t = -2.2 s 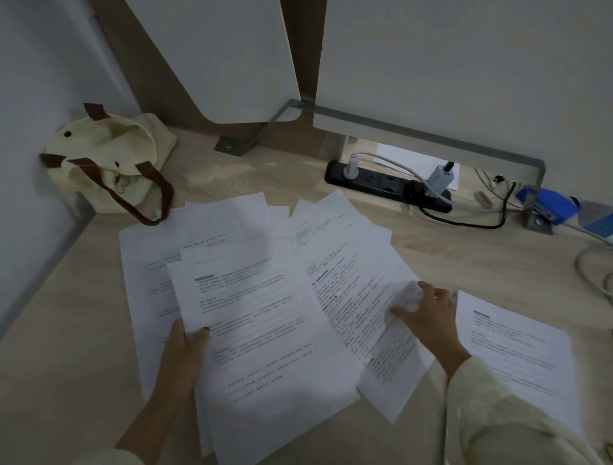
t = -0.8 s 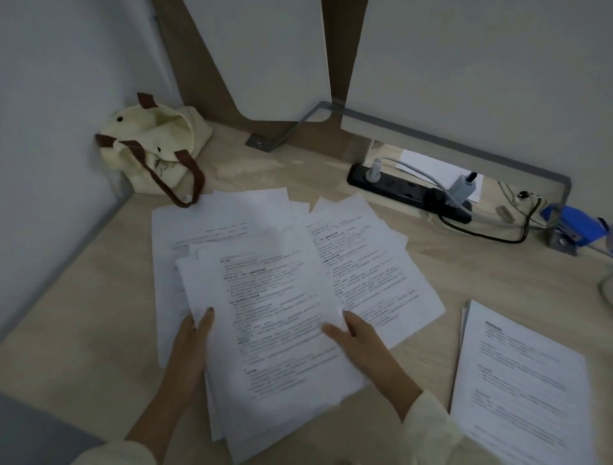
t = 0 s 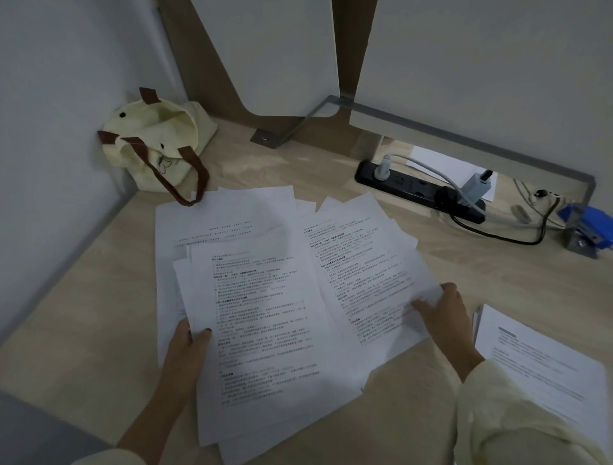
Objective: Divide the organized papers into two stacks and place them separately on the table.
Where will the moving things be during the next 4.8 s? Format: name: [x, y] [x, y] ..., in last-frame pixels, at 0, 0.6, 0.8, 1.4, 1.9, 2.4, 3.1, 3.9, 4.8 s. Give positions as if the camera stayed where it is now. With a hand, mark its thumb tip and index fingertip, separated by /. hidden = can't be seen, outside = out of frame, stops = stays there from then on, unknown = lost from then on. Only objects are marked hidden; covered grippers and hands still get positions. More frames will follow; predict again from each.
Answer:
sheaf of printed papers: [268, 340] [269, 342] [273, 335] [286, 333] [278, 372] [309, 330] [305, 331] [353, 269] [385, 287]
densely printed sheet: [268, 331] [269, 332] [273, 325] [285, 323] hidden hidden hidden hidden hidden
few densely printed sheets: [369, 278] [402, 270] [439, 270] [437, 232] [339, 331] [336, 317] [305, 312] hidden hidden
left hand: [207, 328]/[204, 313] [208, 328]/[214, 309] [215, 322]/[220, 307] [238, 319]/[238, 299] [243, 294]/[244, 289] [247, 302]/[251, 293] [255, 298]/[248, 280] [299, 257]/[304, 224] [312, 276]/[308, 249]
right hand: [412, 298]/[433, 292] [483, 300]/[489, 283] [524, 295]/[526, 271] [483, 328]/[480, 309] [357, 397]/[353, 375] [390, 315]/[392, 308] [356, 271]/[357, 280] [421, 270]/[424, 235] [451, 303]/[463, 275]

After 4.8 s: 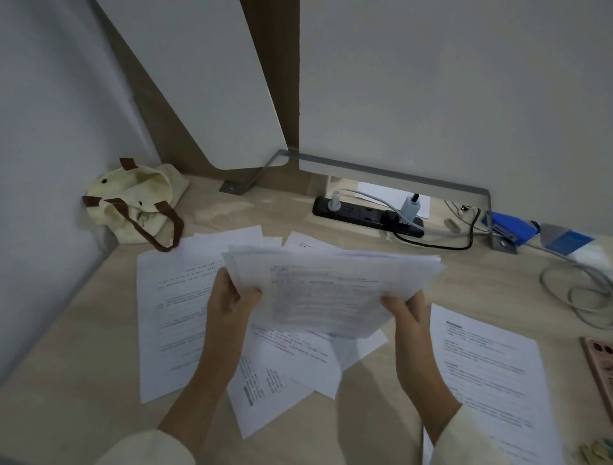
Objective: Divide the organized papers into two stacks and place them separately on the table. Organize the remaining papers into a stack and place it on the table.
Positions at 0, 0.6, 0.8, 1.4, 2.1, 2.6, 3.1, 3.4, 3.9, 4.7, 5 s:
sheaf of printed papers: [326, 288] [338, 288] [390, 328] [489, 415] [478, 389] hidden hidden hidden hidden hidden hidden
printed sheet with bold headings: [302, 355] [302, 355] [302, 355] [302, 355] [302, 355] [302, 355] [302, 355] [298, 298] [326, 305] [292, 352] [248, 354]
printed text sheet: [263, 393] [263, 393] [263, 393] [263, 393] [263, 393] [263, 393] [263, 393] [263, 393] [260, 358] [201, 364] [200, 447]
left hand: [268, 286]/[262, 265] [287, 310]/[289, 285] [341, 314]/[348, 306] [446, 394]/[430, 374] [427, 382]/[436, 373] [324, 359]/[322, 344] [249, 336]/[220, 306] [248, 337]/[218, 306] [235, 329]/[224, 315] [189, 332]/[199, 325] [192, 340]/[199, 328]
right hand: [380, 295]/[383, 271] [387, 315]/[380, 301] [444, 337]/[437, 334] [548, 444]/[550, 426] [522, 393]/[513, 385] [438, 353]/[433, 333] [342, 337]/[347, 339] [332, 340]/[334, 346] [371, 347]/[364, 342] [343, 305]/[339, 310] [281, 298]/[274, 288]

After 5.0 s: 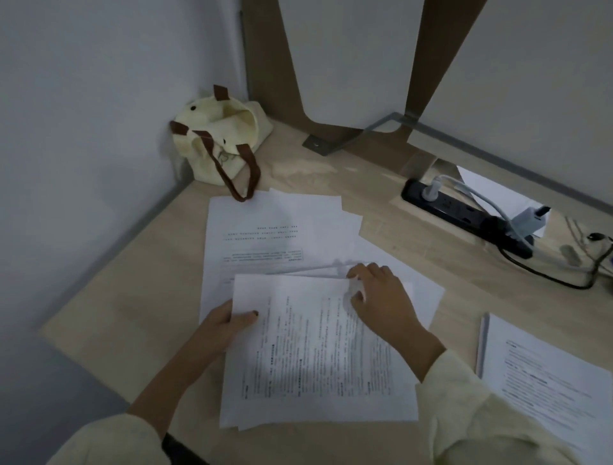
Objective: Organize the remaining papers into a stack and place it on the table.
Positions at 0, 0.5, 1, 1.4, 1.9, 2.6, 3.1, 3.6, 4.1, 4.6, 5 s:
printed sheet with bold headings: [321, 350] [307, 301] [295, 314] [238, 308] [249, 323] [292, 340] [300, 359] [296, 289] [269, 337] hidden hidden
printed sheet with text boxes: [257, 244] [257, 244] [257, 244] [257, 244] [292, 246] [464, 245] [389, 359] [332, 368] [337, 343] [334, 337] [405, 286]
left hand: [258, 309]/[264, 297] [236, 266]/[222, 254] [245, 294]/[252, 297] [187, 305]/[196, 299] [198, 323]/[205, 314] [253, 332]/[263, 321] [271, 314]/[279, 319] [261, 285]/[281, 309] [280, 297]/[286, 303] [309, 317]/[310, 293] [334, 294]/[343, 265]
right hand: [356, 290]/[349, 275] [359, 267]/[363, 274] [322, 283]/[307, 272] [327, 293]/[320, 289] [306, 309]/[306, 309] [490, 296]/[489, 278] [455, 339]/[451, 347] [368, 286]/[363, 273] [341, 270]/[341, 244] [390, 322]/[382, 318] [479, 335]/[472, 309]

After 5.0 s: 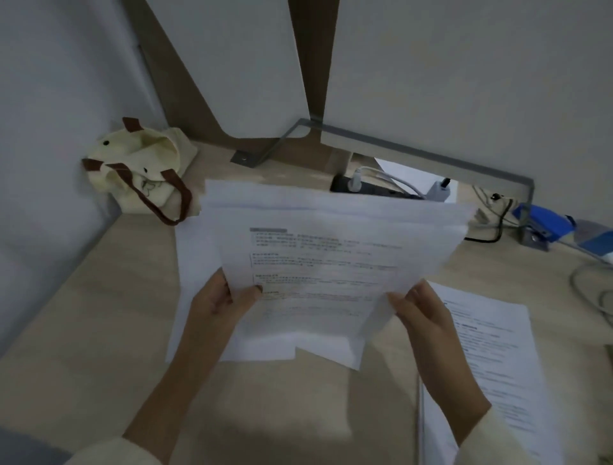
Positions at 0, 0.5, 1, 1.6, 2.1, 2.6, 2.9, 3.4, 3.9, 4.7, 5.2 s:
printed sheet with text boxes: [326, 268] [366, 313] [498, 394] [491, 370] stops
blank-backed printed sheets: [199, 264] [199, 264] [199, 264] [199, 264] [249, 287] [279, 299] [282, 299] [253, 261] [277, 319] [275, 315] [269, 328]
left hand: [259, 289]/[261, 260] [306, 305]/[308, 298] [432, 357]/[438, 353] [348, 338]/[326, 310] [257, 331]/[206, 302] [284, 387]/[257, 318] [281, 366]/[254, 314] [255, 305]/[264, 287] [251, 372]/[252, 349] [256, 345]/[264, 339] [224, 344]/[236, 342]
right hand: [390, 296]/[381, 275] [424, 326]/[412, 326] [551, 398]/[542, 409] [487, 368]/[488, 344] [332, 327]/[331, 312] [325, 327]/[316, 325] [318, 326]/[314, 321] [357, 306]/[344, 306] [361, 324]/[361, 320] [332, 374]/[323, 371] [399, 338]/[387, 324]

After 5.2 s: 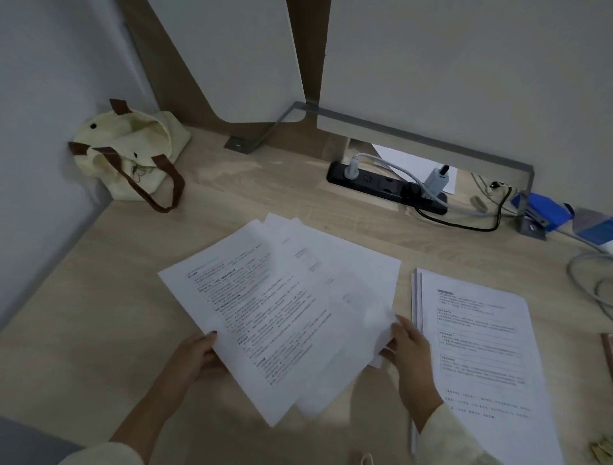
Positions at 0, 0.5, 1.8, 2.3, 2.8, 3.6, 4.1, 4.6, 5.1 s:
thick stack of printed papers: [484, 362] [484, 362] [484, 362] [484, 362] [484, 362] [484, 362] [484, 362] [482, 388] [480, 384]
blank-backed printed sheets: [263, 316] [259, 316] [267, 319] [262, 327] [269, 343] [291, 328] [426, 345] [503, 386] hidden
blank-backed printed sheet: [369, 268] [369, 268] [346, 284] [339, 278] [302, 266] [294, 323] [420, 345] [493, 386] hidden
left hand: [217, 332]/[229, 330] [213, 346]/[224, 334] [233, 329]/[239, 322] [222, 335]/[230, 323] [235, 338]/[244, 328] [248, 338]/[255, 313] [355, 327]/[372, 320] [428, 373]/[402, 350] [439, 367]/[443, 368]
right hand: [393, 325]/[381, 311] [445, 238]/[432, 214] [364, 305]/[397, 307] [370, 306]/[373, 306] [341, 322]/[328, 322] [358, 373]/[330, 343] [470, 366]/[466, 352] [539, 407]/[547, 388] [520, 388]/[515, 380]

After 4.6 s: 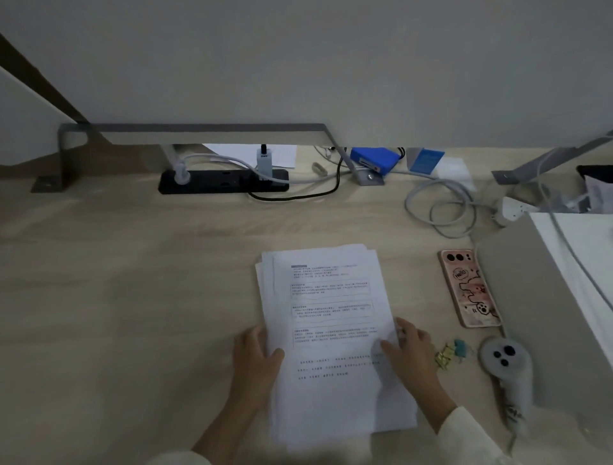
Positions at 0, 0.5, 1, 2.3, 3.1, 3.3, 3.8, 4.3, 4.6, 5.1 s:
thick stack of printed papers: [337, 345] [323, 344] [285, 273] [283, 267] [304, 284] [290, 263] [288, 302] [297, 295] [312, 316] [274, 283]
left hand: [278, 353]/[268, 337] [277, 346]/[286, 345] [242, 302]/[237, 278] [209, 274]/[191, 245] [298, 234]/[295, 231] [237, 216]/[241, 220] [183, 314]/[189, 308] [207, 318]/[211, 303] [199, 315]/[215, 309] [180, 276]/[185, 262]
right hand: [384, 342]/[394, 321] [365, 333]/[363, 326] [341, 284]/[330, 267] [328, 267]/[318, 256] [331, 282]/[318, 270] [346, 288]/[343, 283] [367, 292]/[350, 275] [363, 291]/[354, 284] [374, 280]/[362, 277] [342, 331]/[333, 301]

